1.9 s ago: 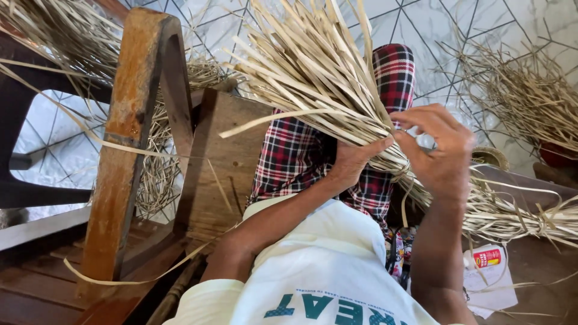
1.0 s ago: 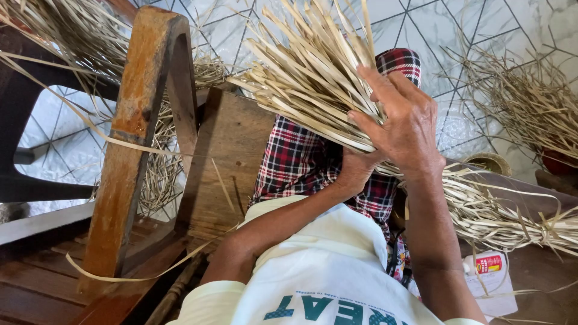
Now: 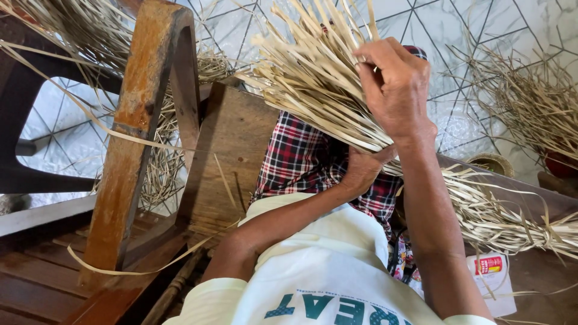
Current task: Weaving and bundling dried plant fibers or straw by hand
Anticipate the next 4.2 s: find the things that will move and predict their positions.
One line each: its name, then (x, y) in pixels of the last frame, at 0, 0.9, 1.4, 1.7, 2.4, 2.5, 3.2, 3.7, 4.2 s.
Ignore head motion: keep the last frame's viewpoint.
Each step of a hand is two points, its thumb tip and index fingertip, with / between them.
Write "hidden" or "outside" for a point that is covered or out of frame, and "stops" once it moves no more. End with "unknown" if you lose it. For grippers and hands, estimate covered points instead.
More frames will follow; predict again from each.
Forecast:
left hand: (367, 145)/(386, 137) (375, 138)/(368, 126) (359, 138)/(407, 135) (373, 132)/(385, 121) (385, 159)/(391, 135) (383, 161)/(386, 130) (397, 132)/(370, 96) (380, 132)/(366, 111) (384, 143)/(367, 105)
right hand: (361, 59)/(357, 51) (333, 98)/(326, 99) (318, 71)/(318, 72) (338, 66)/(345, 36) (363, 170)/(393, 104) (372, 159)/(393, 105) (378, 137)/(379, 115) (357, 168)/(376, 139) (352, 98)/(339, 88)

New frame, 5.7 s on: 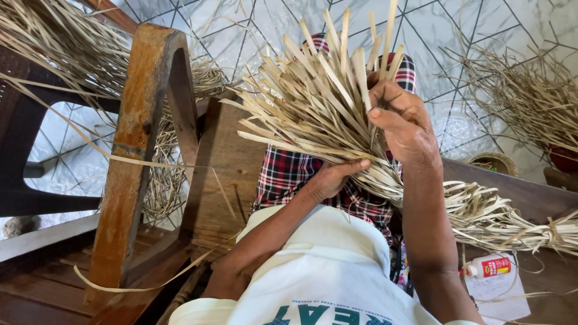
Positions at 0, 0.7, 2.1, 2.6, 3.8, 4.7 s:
tied bundle of dried straw strips: (377, 172) (375, 167) (367, 166) (359, 167) (359, 164) (362, 164)
single dried straw strip: (364, 90) (426, 71) (124, 137) stops
left hand: (371, 161)/(371, 137) (369, 157)/(369, 139) (335, 192)/(321, 165) (283, 116)/(291, 113) (297, 103)/(297, 102) (317, 117)/(316, 109)
right hand: (368, 113)/(367, 109) (394, 83)/(453, 36) (323, 147)/(343, 93) (314, 150)/(331, 94) (315, 152)/(338, 87) (314, 148)/(335, 84)

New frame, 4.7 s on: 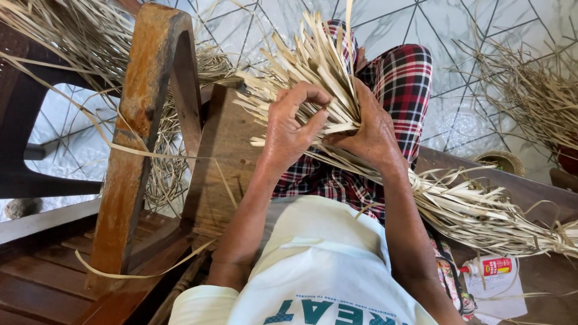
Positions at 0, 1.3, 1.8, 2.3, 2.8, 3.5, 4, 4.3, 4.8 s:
left hand: (327, 110)/(327, 102) (314, 103)/(312, 85) (308, 98)/(316, 86) (320, 101)/(318, 96) (314, 105)/(312, 102) (309, 112)/(307, 109) (306, 112)/(303, 113) (302, 107)/(297, 106) (289, 98)/(286, 95)

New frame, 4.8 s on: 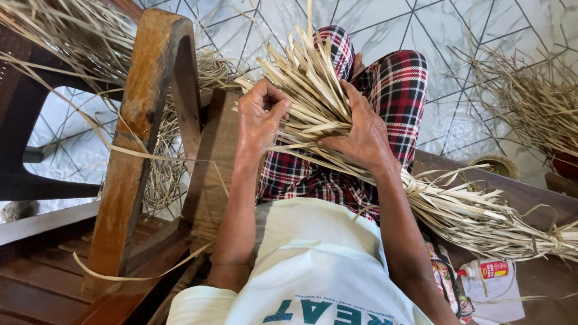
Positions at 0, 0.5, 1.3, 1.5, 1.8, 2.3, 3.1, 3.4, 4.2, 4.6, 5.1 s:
tied bundle of dried straw strips: (370, 161) (368, 160) (369, 161) (369, 161) (370, 162) (371, 161) (376, 157) (389, 152) (375, 161) (371, 156) (372, 151)
left hand: (288, 102)/(285, 99) (295, 103)/(302, 91) (290, 90)/(291, 92) (291, 83)/(292, 77) (305, 76)/(308, 73) (299, 73)/(296, 76) (242, 99)/(254, 99) (327, 205)/(320, 198) (354, 138)/(347, 111) (357, 153)/(343, 124) (372, 149)/(356, 114)
right hand: (316, 144)/(342, 79) (316, 144)/(341, 79) (316, 144)/(340, 79) (317, 145)/(339, 80) (317, 145)/(339, 78) (314, 144)/(339, 81) (335, 135)/(345, 85) (360, 124)/(372, 73) (332, 155)/(348, 76) (342, 184)/(377, 118) (369, 158)/(375, 123)

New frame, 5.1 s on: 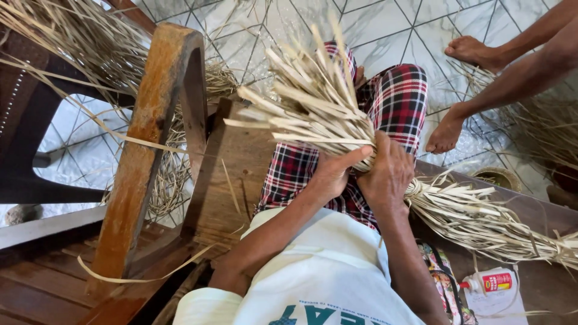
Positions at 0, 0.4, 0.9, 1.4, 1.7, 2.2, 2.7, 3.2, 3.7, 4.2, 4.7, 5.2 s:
left hand: (375, 156)/(360, 122) (372, 175)/(358, 146) (303, 100)/(308, 101) (301, 103)/(302, 106) (317, 106)/(309, 111) (305, 100)/(300, 108) (284, 92)/(306, 77) (309, 84)/(310, 76) (317, 95)/(318, 94) (294, 88)/(294, 90) (296, 66)/(308, 62) (299, 83)/(305, 81)
right hand: (372, 165)/(379, 131) (384, 161)/(385, 131) (370, 154)/(381, 131) (366, 151)/(379, 132) (364, 151)/(379, 130) (365, 154)/(379, 127) (372, 151)/(379, 129) (372, 153)/(378, 130) stops

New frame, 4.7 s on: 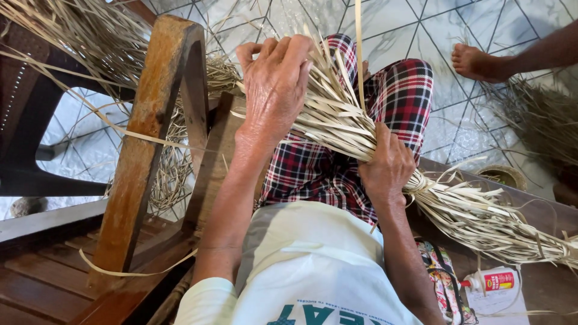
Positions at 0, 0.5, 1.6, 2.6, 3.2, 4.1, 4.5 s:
left hand: (296, 60)/(308, 55) (299, 77)/(305, 76) (337, 91)/(333, 80) (303, 88)/(319, 88) (350, 98)/(338, 102) (320, 88)/(317, 93) (306, 89)/(308, 93)
right hand: (373, 158)/(381, 125) (374, 154)/(377, 127) (370, 155)/(383, 124) (373, 154)/(379, 126) (372, 155)/(379, 126) (369, 142)/(384, 120) (375, 145)/(382, 118)

